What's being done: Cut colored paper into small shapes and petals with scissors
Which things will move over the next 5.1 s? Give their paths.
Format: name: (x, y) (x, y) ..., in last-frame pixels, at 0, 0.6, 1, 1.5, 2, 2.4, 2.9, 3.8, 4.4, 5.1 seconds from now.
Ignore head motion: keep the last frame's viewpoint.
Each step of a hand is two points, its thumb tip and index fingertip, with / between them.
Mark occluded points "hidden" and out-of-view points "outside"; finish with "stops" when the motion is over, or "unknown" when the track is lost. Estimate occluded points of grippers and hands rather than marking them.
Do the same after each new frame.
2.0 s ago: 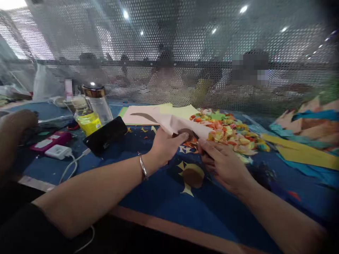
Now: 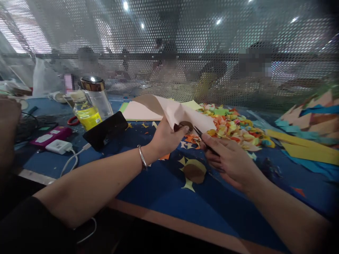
pink paper sheet: (175, 112) (179, 117) (179, 115) (179, 114) (182, 117) (180, 121) (181, 115) (189, 112) (193, 109) (207, 112)
small scissors: (203, 138) (203, 139) (203, 140) (203, 139) (206, 138) (214, 135) (206, 136) stops
small brown cardboard circle: (185, 127) (190, 132) (189, 132) (186, 130) (190, 138) (193, 141) (184, 130) (192, 135) stops
left hand: (191, 127)/(186, 118) (197, 134)/(190, 126) (196, 135)/(188, 121) (191, 133)/(183, 120) (195, 143)/(191, 127) (208, 141)/(197, 138) (199, 128)/(186, 131) (206, 136)/(186, 132) (208, 136)/(195, 137) (207, 136)/(196, 138)
right hand: (201, 134)/(202, 150) (203, 136)/(207, 153) (200, 137)/(206, 153) (202, 137)/(207, 152) (197, 139)/(198, 143) (198, 140)/(202, 140) (206, 133)/(201, 146) (203, 135)/(204, 153) (204, 135)/(206, 152) (205, 135)/(210, 152)

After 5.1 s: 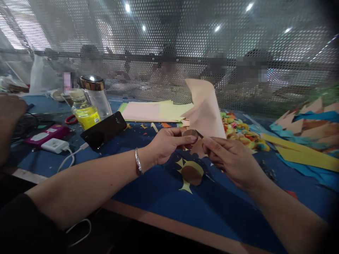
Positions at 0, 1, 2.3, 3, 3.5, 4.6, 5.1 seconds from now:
pink paper sheet: (206, 115) (212, 124) (212, 132) (212, 132) (211, 131) (205, 151) (205, 151)
small brown cardboard circle: (190, 135) (190, 133) (188, 136) (188, 139) (192, 145) (195, 137) (196, 141)
left hand: (205, 138)/(194, 140) (204, 137)/(194, 141) (197, 140)/(196, 141) (196, 145)/(196, 144) (199, 156)/(198, 157) (202, 135)/(198, 139) (204, 141)/(199, 143)
right hand: (203, 137)/(208, 155) (206, 138)/(209, 154) (204, 142)/(210, 157) (203, 143)/(207, 159) (199, 146)/(201, 153) (209, 136)/(206, 150) (207, 138)/(207, 154)

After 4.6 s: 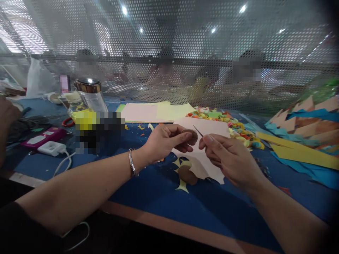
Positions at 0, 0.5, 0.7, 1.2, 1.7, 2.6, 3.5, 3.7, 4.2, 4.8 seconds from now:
left hand: (197, 134)/(193, 139) (198, 140)/(195, 143) (196, 140)/(194, 143) (197, 142)/(193, 146) (200, 139)/(193, 144) (196, 141)/(196, 142) (195, 140)/(196, 143) (195, 140)/(195, 144) (196, 142)/(193, 145) (192, 143)/(192, 146)
right hand: (204, 136)/(201, 150) (201, 138)/(202, 154) (202, 138)/(203, 156) (206, 135)/(204, 150) (195, 142)/(197, 145) (201, 138)/(200, 151) (201, 140)/(205, 157) stops

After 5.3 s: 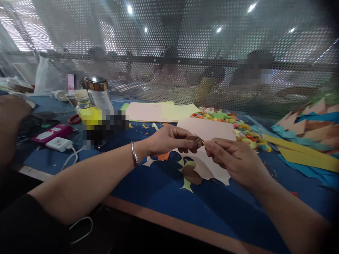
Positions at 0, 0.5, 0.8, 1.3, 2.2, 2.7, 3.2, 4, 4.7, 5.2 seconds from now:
pink paper sheet: (203, 150) (203, 150) (203, 150) (204, 148) (170, 106) (156, 102) (151, 112) stops
small scissors: (204, 142) (211, 134) (211, 132) (214, 132) (221, 131) (219, 135) (210, 148) (208, 153) stops
small brown cardboard circle: (195, 143) (188, 160) (184, 161) (179, 163) (179, 163) (179, 163) (179, 163) (173, 157) (168, 152) (169, 153)
larger brown cardboard template: (192, 175) (192, 175) (192, 175) (192, 175) (192, 175) (192, 175) (192, 175) (193, 170) (179, 150) (180, 150)
left hand: (200, 146)/(198, 149) (205, 164)/(196, 160) (190, 163)/(192, 165) (180, 138)/(177, 125) (154, 106)/(151, 104) (149, 110)/(140, 103) (153, 112)/(144, 105) (194, 181)/(196, 166) (177, 146)/(178, 139) (165, 139)/(168, 138)
right hand: (206, 143)/(211, 159) (211, 135)/(214, 151) (210, 136)/(215, 149) unknown

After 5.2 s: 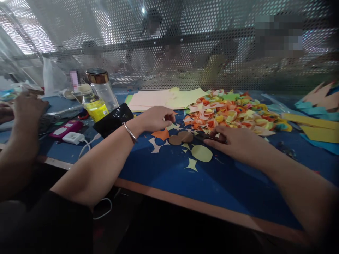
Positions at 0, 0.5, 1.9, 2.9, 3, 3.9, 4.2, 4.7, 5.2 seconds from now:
small scissors: (215, 138) (214, 138) (215, 149) stops
yellow-green paper circle: (202, 153) (202, 153) (203, 153) (200, 131) (200, 130) (202, 130) stops
left hand: (170, 126)/(173, 125) (169, 129)/(172, 128) (203, 156)/(198, 147) (196, 134)/(201, 134) (198, 132)/(202, 134) (210, 137)/(201, 135) (214, 136)/(201, 135) (216, 134)/(202, 133) (206, 136)/(200, 136)
right hand: (203, 140)/(213, 141) (207, 139)/(218, 140) (210, 140)/(222, 146) (207, 136)/(210, 140) (208, 136)/(211, 141) (207, 134)/(212, 139) (208, 132)/(212, 135) (204, 132)/(208, 134) (204, 133)/(210, 139)

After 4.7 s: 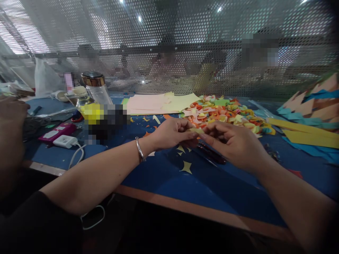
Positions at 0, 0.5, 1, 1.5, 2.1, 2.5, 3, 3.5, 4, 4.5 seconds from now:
yellow-green paper circle: (197, 132) (197, 134) (197, 135) (197, 139) (192, 128) (197, 126) (203, 125) (200, 128) (200, 129) (198, 130)
left hand: (208, 138)/(195, 136) (200, 140)/(195, 139) (193, 143)/(183, 141) (197, 146)/(196, 139) (194, 127)/(185, 126) (198, 130)/(195, 127) (209, 126)/(202, 127) (212, 135)/(203, 128) (206, 134)/(203, 129) (205, 136)/(201, 131)
right hand: (198, 136)/(202, 138) (198, 137)/(204, 143) (199, 141)/(206, 145) (199, 145)/(207, 149) (201, 138)/(199, 133) (202, 138)/(200, 138) (201, 133)/(205, 135) (202, 131)/(206, 133) (201, 131)/(206, 129) (200, 131)/(205, 131)

